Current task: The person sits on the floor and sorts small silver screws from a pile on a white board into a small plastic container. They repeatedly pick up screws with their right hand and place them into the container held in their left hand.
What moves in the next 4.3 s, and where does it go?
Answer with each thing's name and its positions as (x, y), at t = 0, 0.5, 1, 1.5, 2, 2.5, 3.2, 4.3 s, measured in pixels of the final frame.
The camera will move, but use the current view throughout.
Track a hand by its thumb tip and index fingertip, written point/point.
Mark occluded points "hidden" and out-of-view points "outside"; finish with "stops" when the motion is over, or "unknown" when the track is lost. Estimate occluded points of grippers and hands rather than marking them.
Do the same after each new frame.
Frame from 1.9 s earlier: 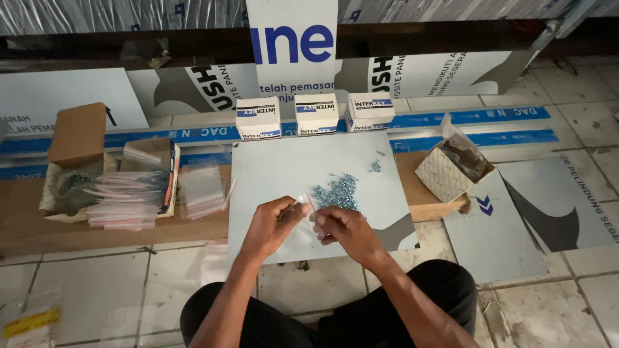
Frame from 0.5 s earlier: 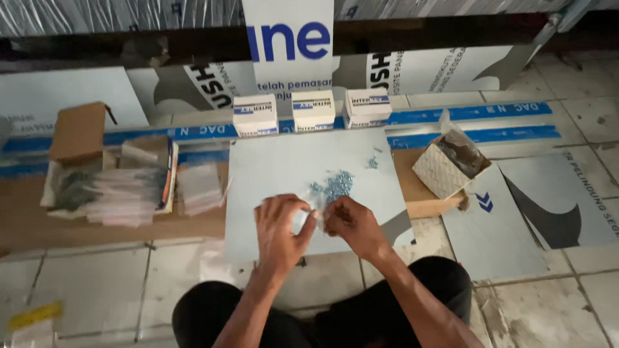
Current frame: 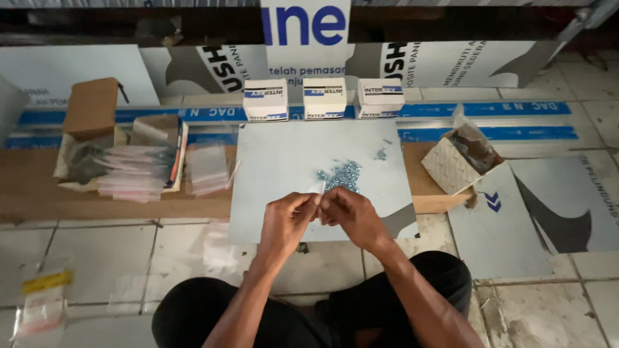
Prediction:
small clear zip bag with red seal: (318, 198) (320, 198) (313, 207) (310, 198) (309, 210) (305, 214) (302, 216) (284, 192)
left hand: (317, 198)/(322, 199) (322, 199)/(324, 195) (306, 199)/(308, 200) (294, 197)/(293, 200) (321, 238)/(313, 180) (313, 228)/(312, 192) (309, 227)/(304, 192) (306, 199)/(286, 176)
right hand: (323, 204)/(321, 206) (323, 203)/(321, 203) (316, 204)/(320, 201) (329, 199)/(324, 192) (324, 210)/(311, 216) (325, 211)/(313, 207) (304, 215)/(295, 204) (318, 161)/(320, 156)

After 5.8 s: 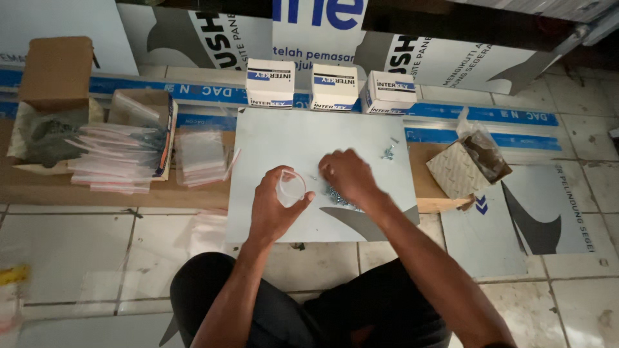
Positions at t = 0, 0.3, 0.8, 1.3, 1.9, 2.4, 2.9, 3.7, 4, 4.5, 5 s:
small clear zip bag with red seal: (290, 189) (290, 190) (293, 191) (285, 183) (268, 177) (260, 184) (257, 193) (276, 182) (282, 188) (279, 182) (278, 180)
left hand: (314, 195)/(291, 170) (316, 196)/(292, 170) (315, 199)/(293, 171) (309, 187)/(284, 166) (295, 177)/(271, 156) (267, 188)/(274, 150) (247, 191)/(272, 153) (302, 194)/(282, 153) (308, 200)/(287, 160) (304, 192)/(283, 156) (305, 185)/(279, 154)
right hand: (324, 172)/(323, 172) (322, 178)/(323, 177) (312, 176)/(307, 166) (326, 172)/(328, 167) (327, 165)/(329, 166) (318, 206)/(315, 204) (296, 241)/(296, 233) (315, 163)/(315, 159) (288, 175)/(290, 171) (313, 141)/(313, 139) (328, 167)/(333, 165)

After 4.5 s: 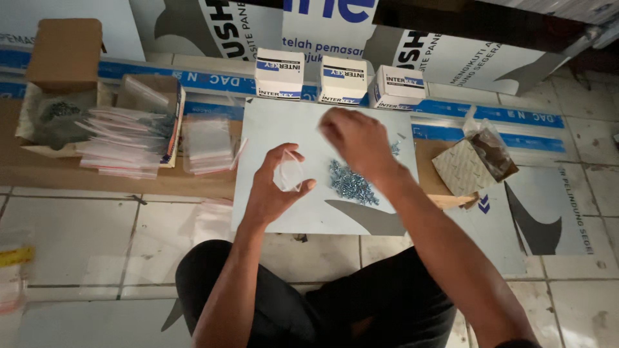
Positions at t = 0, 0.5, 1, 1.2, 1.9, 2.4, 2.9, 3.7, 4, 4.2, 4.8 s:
small clear zip bag with red seal: (288, 172) (287, 170) (303, 153) (304, 153) (310, 156) (304, 159) (309, 160) (308, 159) (309, 160) (310, 161) (304, 159)
left hand: (313, 182)/(293, 146) (314, 175)/(289, 144) (324, 162)/(306, 132) (323, 159)/(306, 130) (323, 161)/(314, 135) (312, 164)/(309, 140) (325, 176)/(312, 144) (323, 172)/(310, 146) (323, 172)/(311, 146) (322, 175)/(313, 147) (318, 173)/(308, 147)
right hand: (324, 132)/(323, 130) (335, 160)/(340, 158) (317, 145)/(310, 137) (334, 132)/(332, 132) (331, 141)/(328, 137) (346, 152)/(345, 155) (338, 153)/(340, 155) (336, 173)/(332, 168) (338, 160)/(337, 160) (324, 150)/(321, 144) (323, 165)/(322, 158)

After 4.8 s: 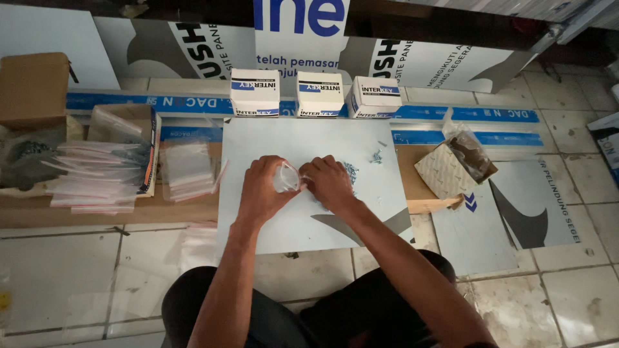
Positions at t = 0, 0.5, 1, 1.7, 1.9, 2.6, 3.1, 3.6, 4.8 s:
left hand: (300, 191)/(288, 165) (301, 192)/(289, 166) (303, 193)/(291, 167) (304, 195)/(294, 169) (304, 197)/(294, 169) (302, 194)/(293, 167) (286, 196)/(293, 169) (303, 190)/(292, 164) (303, 193)/(292, 164)
right hand: (306, 180)/(304, 173) (311, 164)/(311, 165) (349, 157)/(344, 156) (313, 169)/(312, 164) (301, 177)/(294, 173) (321, 179)/(319, 176) (288, 192)/(295, 195) (316, 162)/(309, 155) (325, 188)/(322, 185)

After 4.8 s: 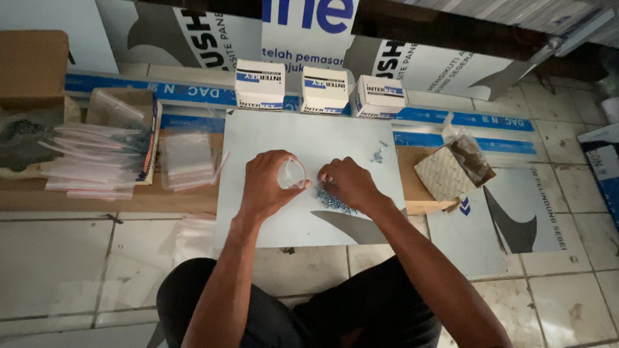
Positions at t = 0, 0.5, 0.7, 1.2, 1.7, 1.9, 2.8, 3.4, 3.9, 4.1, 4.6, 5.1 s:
right hand: (326, 186)/(323, 183) (321, 189)/(323, 185) (313, 171)/(313, 168) (319, 202)/(315, 194) (320, 190)/(321, 187) (310, 174)/(309, 167) (325, 195)/(327, 191) (319, 173)/(315, 169) (319, 182)/(319, 177) (320, 172)/(321, 167) (327, 177)/(327, 173) (323, 166)/(322, 163)

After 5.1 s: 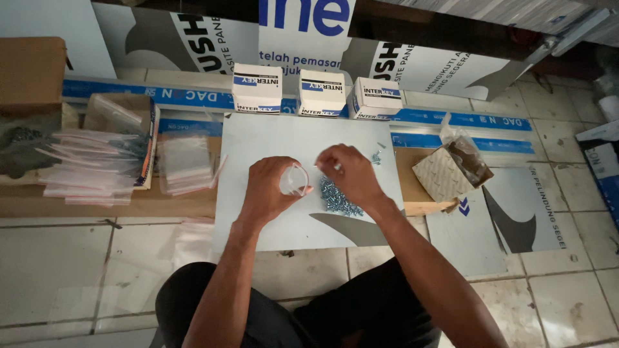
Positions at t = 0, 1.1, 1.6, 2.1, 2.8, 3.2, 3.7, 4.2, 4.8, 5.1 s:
right hand: (321, 167)/(320, 164) (335, 169)/(335, 171) (325, 168)/(321, 164) (346, 198)/(342, 194) (328, 177)/(327, 173) (333, 198)/(327, 189) (325, 196)/(323, 192) (323, 204)/(319, 196) (309, 171)/(307, 162) (318, 201)/(320, 195)

